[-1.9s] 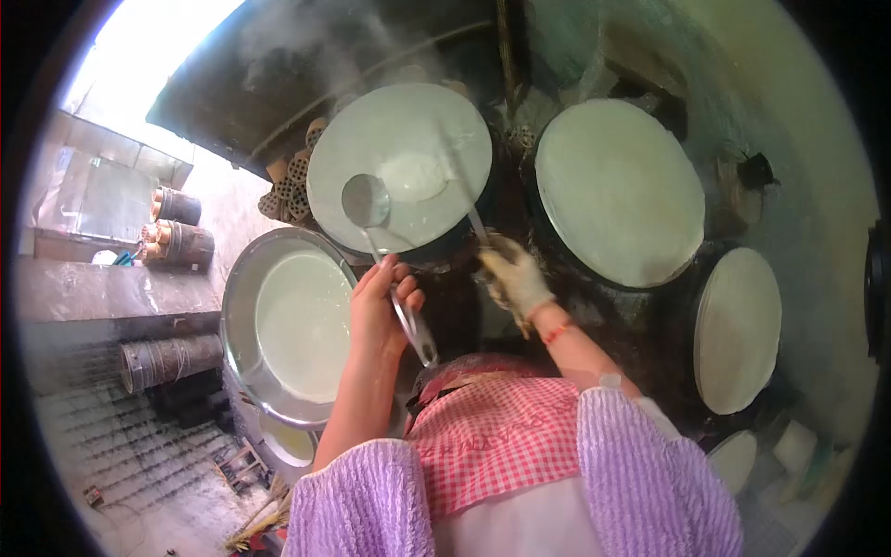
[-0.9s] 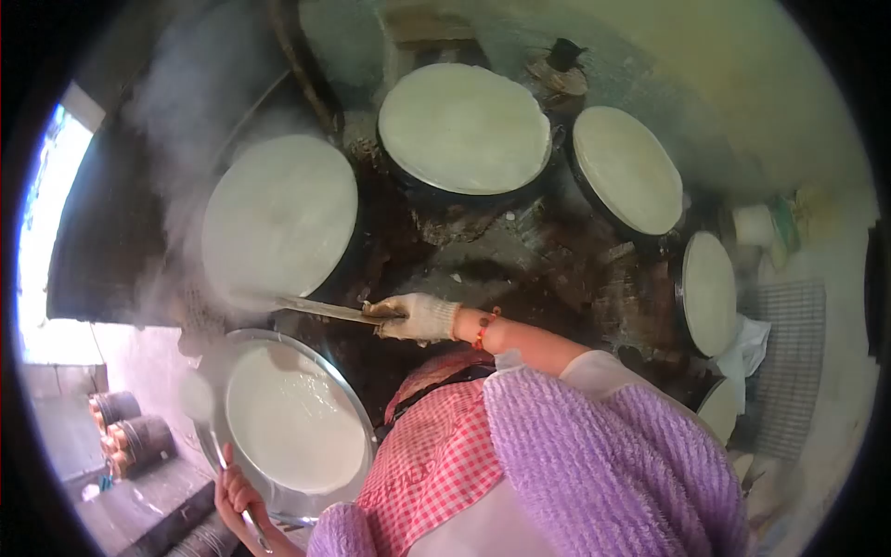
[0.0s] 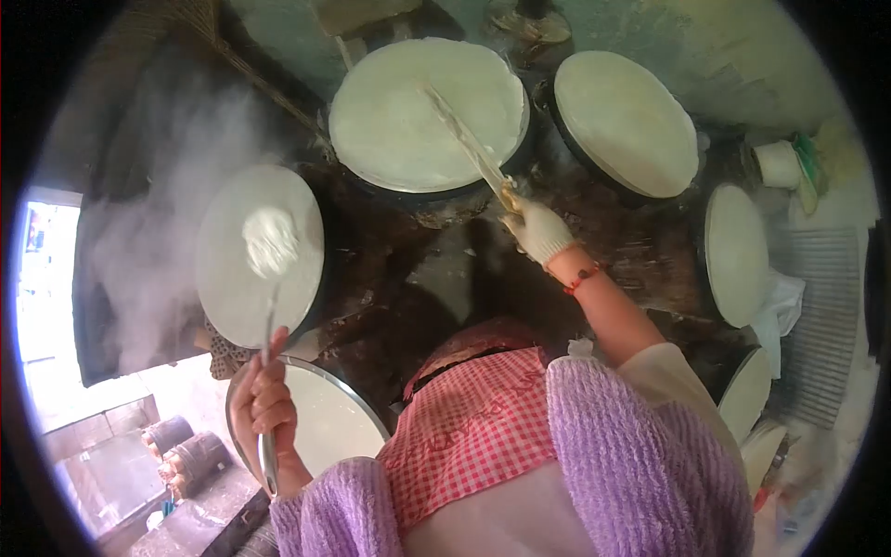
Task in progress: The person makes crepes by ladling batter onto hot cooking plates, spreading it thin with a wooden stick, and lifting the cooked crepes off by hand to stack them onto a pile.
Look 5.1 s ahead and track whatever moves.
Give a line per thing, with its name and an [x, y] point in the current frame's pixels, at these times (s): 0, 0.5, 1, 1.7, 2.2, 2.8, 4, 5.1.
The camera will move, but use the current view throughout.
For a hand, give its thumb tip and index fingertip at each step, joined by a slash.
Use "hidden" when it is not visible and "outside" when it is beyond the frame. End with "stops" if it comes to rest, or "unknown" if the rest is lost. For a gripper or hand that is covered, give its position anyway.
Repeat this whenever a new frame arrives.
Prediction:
metal ladle: [269, 327] [271, 383] [288, 234] [504, 133] [490, 150] [478, 197] [421, 121] [501, 108]
flat wooden spreading stick: [473, 150] [506, 210] [691, 200] [708, 100] [712, 92] [781, 166] [734, 139] [828, 243]
thin round crepe: [626, 124] [626, 124] [626, 124] [630, 126] [640, 117] [651, 117] [643, 114] [724, 237]
left hand: [250, 362]/[279, 332] [261, 424]/[284, 398] [288, 324]/[312, 263] [491, 167]/[517, 157] [471, 180]/[499, 169] [452, 219]/[484, 213] [393, 147]/[422, 140] [475, 122]/[504, 128]
right hand: [505, 215]/[506, 190] [531, 284]/[534, 260] [666, 234]/[652, 224] [698, 114]/[693, 106] [702, 115]/[704, 106] [759, 178]/[761, 168] [711, 135]/[706, 135] [809, 254]/[803, 251]

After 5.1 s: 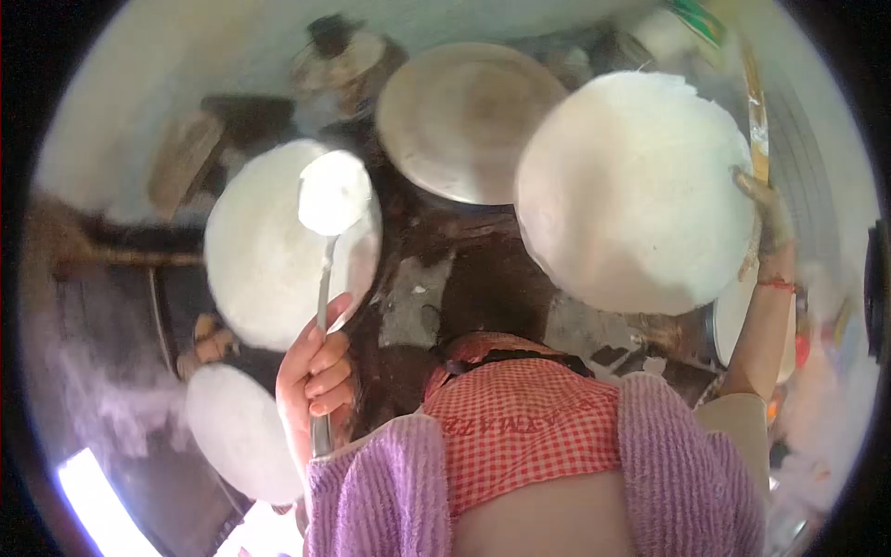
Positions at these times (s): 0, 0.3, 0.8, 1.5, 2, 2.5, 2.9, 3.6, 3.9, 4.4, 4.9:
metal ladle: [324, 285] [562, 280] [735, 295] [723, 252] [554, 120] [503, 81] [322, 201] [270, 363] [296, 345] [311, 355] [293, 319]
flat wooden spreading stick: [759, 146] [835, 303] [805, 323] [773, 339] [634, 134] [569, 132] [579, 119] [504, 93] [488, 98] [514, 106] [540, 79]
thin round crepe: [635, 192] [757, 319] [827, 338] [778, 332] stops
left hand: [311, 329]/[341, 298] [535, 322]/[563, 301] [731, 310]/[733, 310] [719, 256]/[730, 253] [536, 159]/[537, 127] [497, 72]/[503, 74] [344, 230]/[341, 211] [307, 360]/[292, 347] [335, 347]/[315, 333] [356, 353]/[332, 336] [341, 319]/[320, 302]
right hand: [739, 175]/[730, 165] [818, 330]/[823, 312] [839, 346]/[842, 340] [772, 348]/[775, 343] [645, 232]/[642, 205] [572, 199]/[580, 183] [567, 169]/[572, 149] [540, 142]/[540, 139] [519, 145]/[514, 133] [560, 156]/[548, 143] [567, 129]/[559, 118]

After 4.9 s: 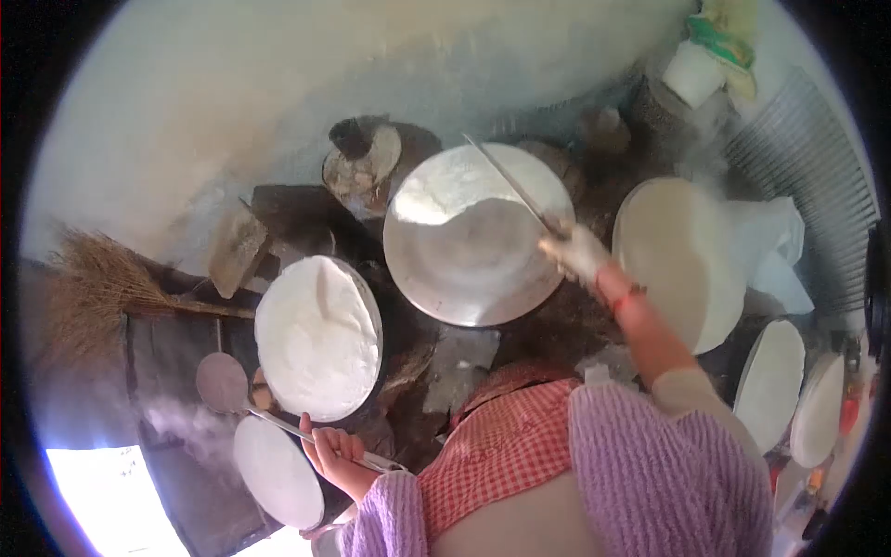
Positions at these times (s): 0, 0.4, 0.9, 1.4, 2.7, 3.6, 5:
metal ladle: [283, 423] [279, 425] [301, 370] [378, 335] [313, 457] [351, 460] [386, 408]
flat wooden spreading stick: [515, 188] [520, 199] [472, 193] [455, 254] [538, 289] [588, 257] [490, 261]
left hand: [314, 428]/[304, 412] [308, 435]/[300, 418] [325, 389]/[319, 375] [390, 373]/[373, 349] [335, 471]/[335, 455] [380, 477]/[378, 460] [408, 430]/[409, 413]
right hand: [543, 245]/[543, 227] [553, 217]/[546, 207] [530, 220]/[518, 208] [526, 278]/[516, 263] [574, 343]/[570, 342] [596, 306]/[599, 281] [531, 309]/[531, 292]

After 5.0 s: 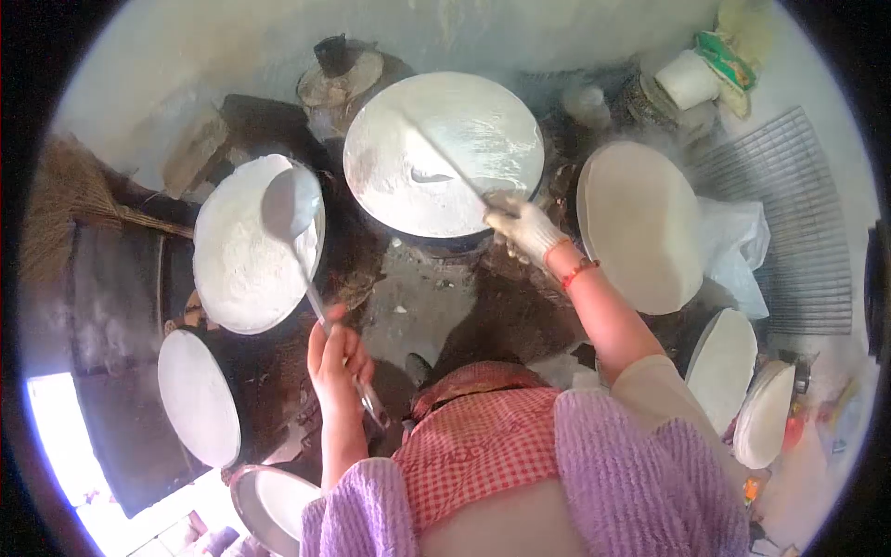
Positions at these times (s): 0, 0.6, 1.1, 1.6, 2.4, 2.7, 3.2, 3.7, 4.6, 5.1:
metal ladle: [315, 299] [428, 259] [471, 247] [408, 284] [198, 409] [193, 449] [201, 465] [205, 459] [211, 436] [421, 397]
flat wooden spreading stick: [452, 167] [437, 217] [545, 230] [545, 218] [349, 221] [317, 187] [318, 131] [286, 141] [310, 126] [797, 426]
thin round crepe with ragged edge: [256, 245] [256, 245] [256, 245] [256, 245] [256, 245] [256, 245] [256, 245] [255, 245] [249, 239] [741, 419]
left hand: [336, 328]/[340, 310] [441, 250]/[449, 253] [487, 271]/[486, 260] [402, 306]/[433, 294] [204, 432]/[209, 414] [202, 472]/[202, 456] [212, 490]/[211, 471] [214, 482]/[211, 461] [222, 466]/[229, 448] [414, 405]/[450, 395]
right hand: [488, 221]/[489, 209] [484, 283]/[477, 271] [549, 276]/[545, 272] [557, 268]/[549, 261] [369, 279]/[376, 255] [316, 238]/[325, 233] [302, 161]/[315, 153] [284, 177]/[293, 163] [297, 187]/[325, 160] [779, 438]/[788, 420]

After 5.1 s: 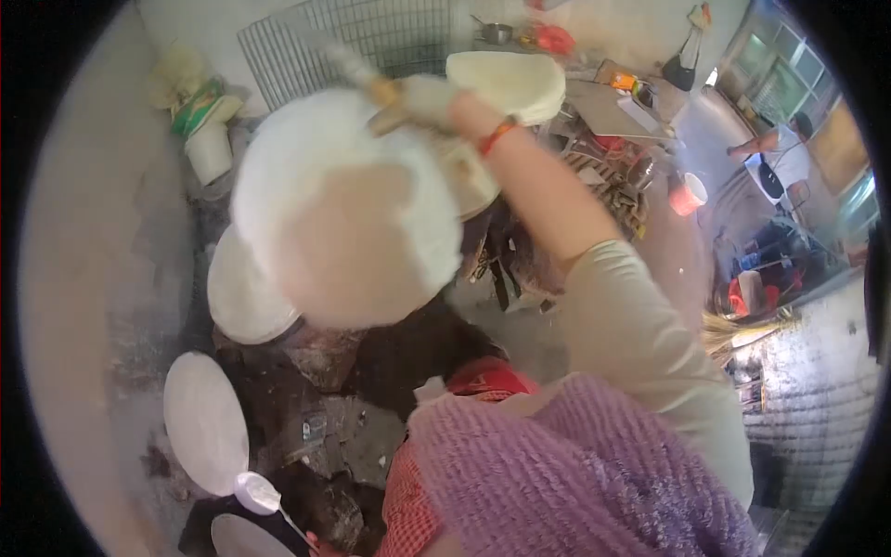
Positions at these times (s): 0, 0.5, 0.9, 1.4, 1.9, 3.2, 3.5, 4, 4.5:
metal ladle: [290, 522] [290, 400] [313, 269] [296, 287] [210, 383] [322, 283] [332, 290] outside outside
flat wooden spreading stick: [383, 91] [437, 101] [458, 106] [388, 140] [311, 190] [579, 67] [589, 62] [361, 484] outside
thin round crepe with ragged edge: [345, 209] [463, 104] [506, 75] [499, 77] [499, 77] hidden hidden hidden hidden
smooth pale round crepe: [471, 174] [471, 174] [471, 174] [471, 174] [399, 156] [507, 86] stops

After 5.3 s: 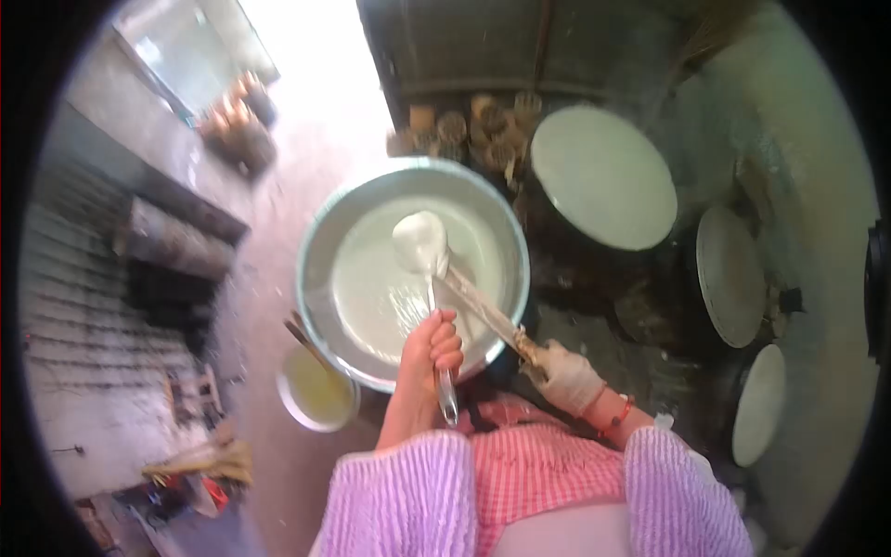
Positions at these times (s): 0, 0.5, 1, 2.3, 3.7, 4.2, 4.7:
metal ladle: [433, 306] [310, 282] [520, 273] [743, 242] [719, 229] [721, 218] [702, 195]
flat wooden spreading stick: [494, 320] [522, 237] [598, 351] [760, 284] [773, 304] [768, 281] [741, 253]
left hand: [434, 309]/[448, 314] [296, 332]/[371, 297] [487, 284]/[538, 292] [740, 256]/[735, 257] [717, 264]/[712, 256] [720, 249]/[715, 245] [702, 222]/[700, 222]
right hand: [532, 370]/[521, 342] [599, 353]/[545, 286] [628, 438]/[617, 418] [748, 314]/[746, 311] [759, 333]/[757, 325] [766, 317]/[761, 306] [756, 303]/[752, 291]

